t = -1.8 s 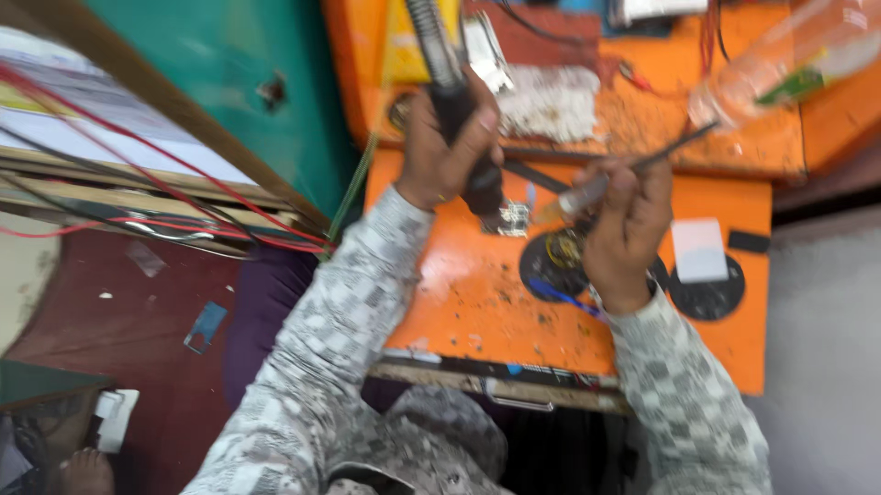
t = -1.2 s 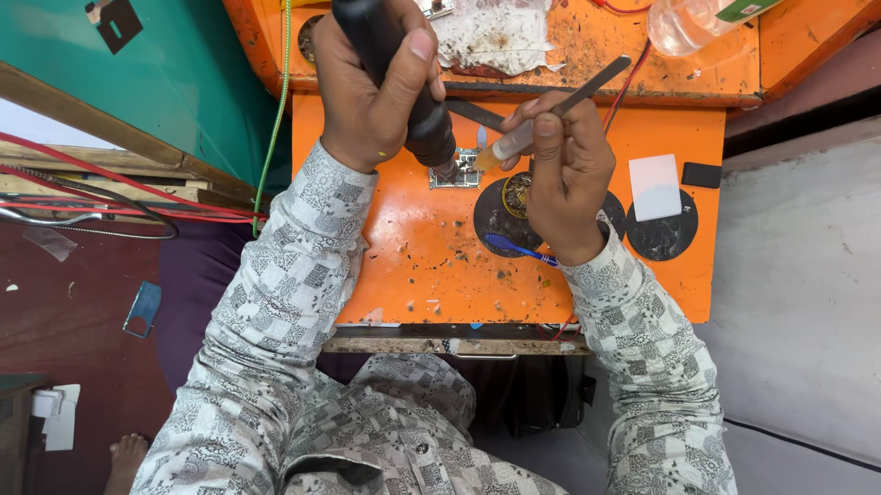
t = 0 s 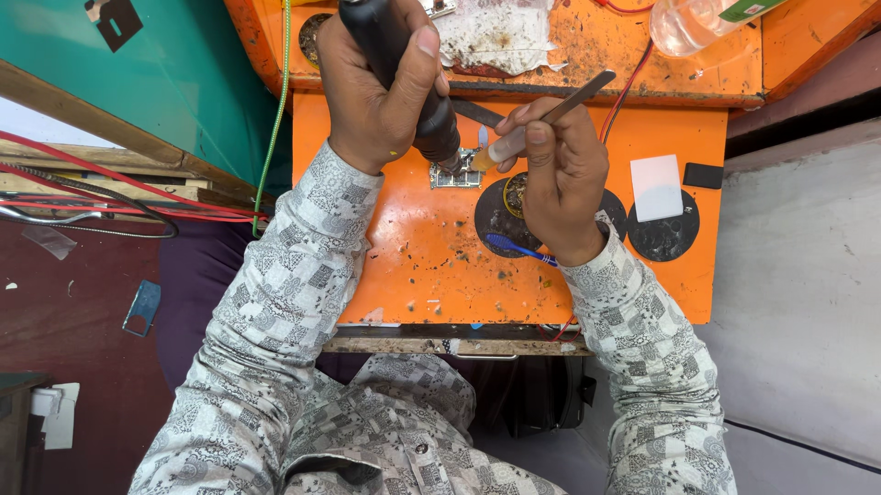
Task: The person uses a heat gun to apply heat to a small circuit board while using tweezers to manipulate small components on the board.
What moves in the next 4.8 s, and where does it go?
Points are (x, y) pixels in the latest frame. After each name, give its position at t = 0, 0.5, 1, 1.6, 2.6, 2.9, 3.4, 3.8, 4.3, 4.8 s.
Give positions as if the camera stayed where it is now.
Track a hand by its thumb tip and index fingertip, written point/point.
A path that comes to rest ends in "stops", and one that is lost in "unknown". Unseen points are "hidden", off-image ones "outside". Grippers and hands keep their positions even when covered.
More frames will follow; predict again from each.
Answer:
metal tweezers: (556, 113) (553, 112) (563, 110) hidden hidden (601, 85) (569, 120) (575, 114) (571, 118) hidden
right hand: (536, 125)/(525, 117) (533, 124)/(523, 115) (544, 126)/(531, 119) (462, 263)/(456, 253) (458, 348)/(458, 331) (585, 109)/(569, 107) (547, 121)/(544, 121) (554, 113)/(548, 116) (547, 117)/(547, 121) (513, 178)/(511, 175)

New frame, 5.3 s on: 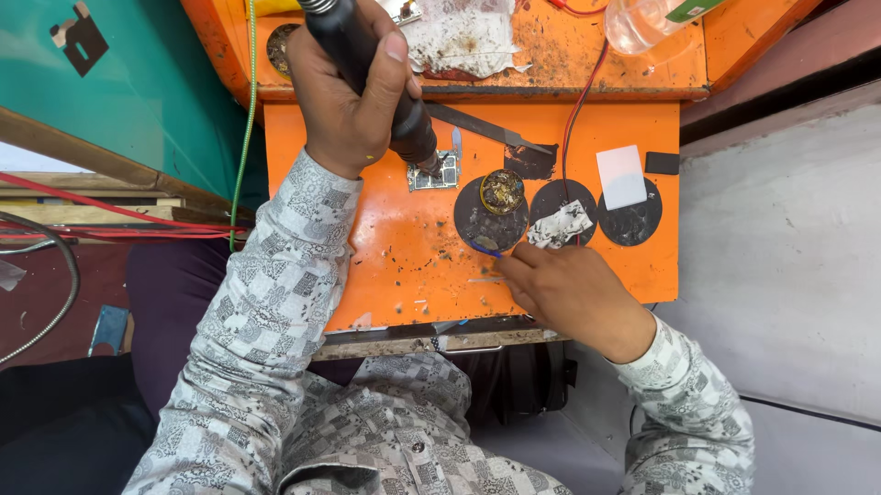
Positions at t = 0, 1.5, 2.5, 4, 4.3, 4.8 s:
blue pen: (493, 253) (488, 116) stops
right hand: (512, 286)/(504, 261) (509, 87)/(503, 70) (510, 87)/(503, 93) (507, 90)/(503, 101) stops

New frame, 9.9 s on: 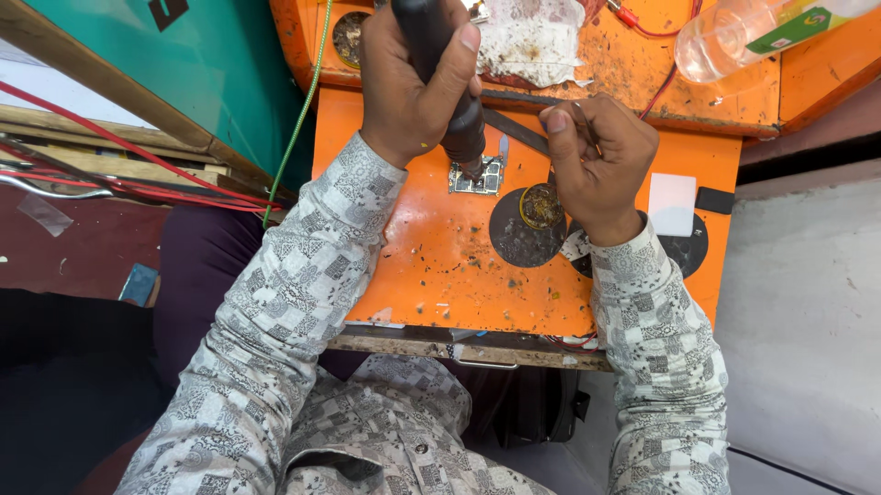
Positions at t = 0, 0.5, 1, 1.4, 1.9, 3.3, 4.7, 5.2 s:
metal tweezers: (585, 135) (575, 130) (572, 135) (574, 136) (621, 131) (551, 140) (544, 144) (544, 145)
left hand: (471, 34)/(464, 47) (475, 34)/(467, 39) (460, 36)/(457, 47) (459, 37)/(458, 47) (462, 36)/(457, 53) (479, 36)/(478, 59) (472, 33)/(463, 58) (474, 34)/(462, 57)
right hand: (556, 109)/(554, 120) (549, 111)/(550, 119) (547, 115)/(548, 124) (548, 114)/(548, 124) (606, 109)/(568, 132) (513, 167)/(526, 150) (507, 171)/(519, 157) (505, 172)/(518, 157)

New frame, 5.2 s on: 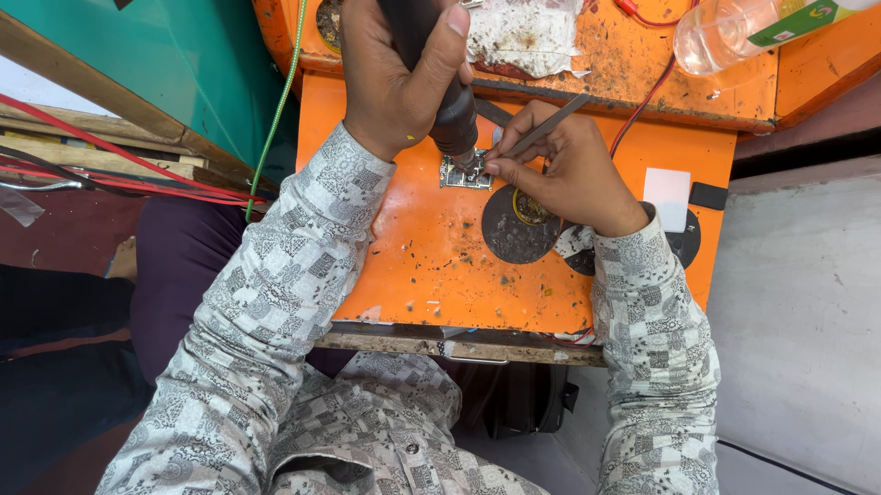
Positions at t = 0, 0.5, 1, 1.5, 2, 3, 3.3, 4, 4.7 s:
metal tweezers: (533, 136) (531, 137) (529, 137) (528, 138) (531, 137) (557, 140) (553, 142) (546, 219) (558, 132)
left hand: (460, 20)/(448, 44) (458, 22)/(449, 35) (459, 25)/(453, 31) (458, 27)/(453, 32) (457, 18)/(450, 40) (472, 9)/(465, 21) (471, 9)/(463, 22) (484, 42)/(471, 49) (455, 30)/(448, 49)

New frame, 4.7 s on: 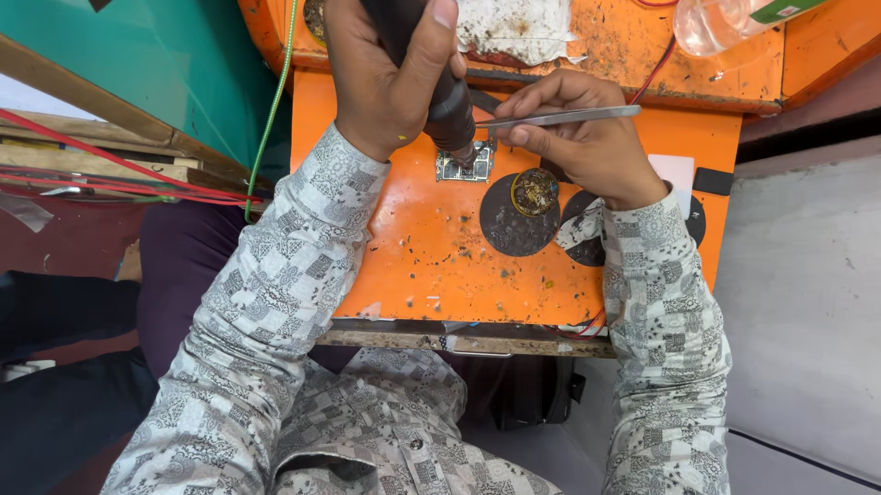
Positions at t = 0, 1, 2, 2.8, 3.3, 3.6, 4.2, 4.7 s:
metal tweezers: (557, 118) (550, 133) (548, 135) stops
left hand: (446, 15)/(441, 36) (450, 11)/(447, 27) (451, 14)/(452, 37) (454, 18)/(456, 35) stops
right hand: (517, 131)/(528, 113) (510, 160)/(526, 149) (509, 160)/(524, 148) (508, 162)/(523, 150) (508, 161)/(524, 149) (508, 161)/(524, 149) (508, 166)/(523, 152) (507, 168)/(522, 155)

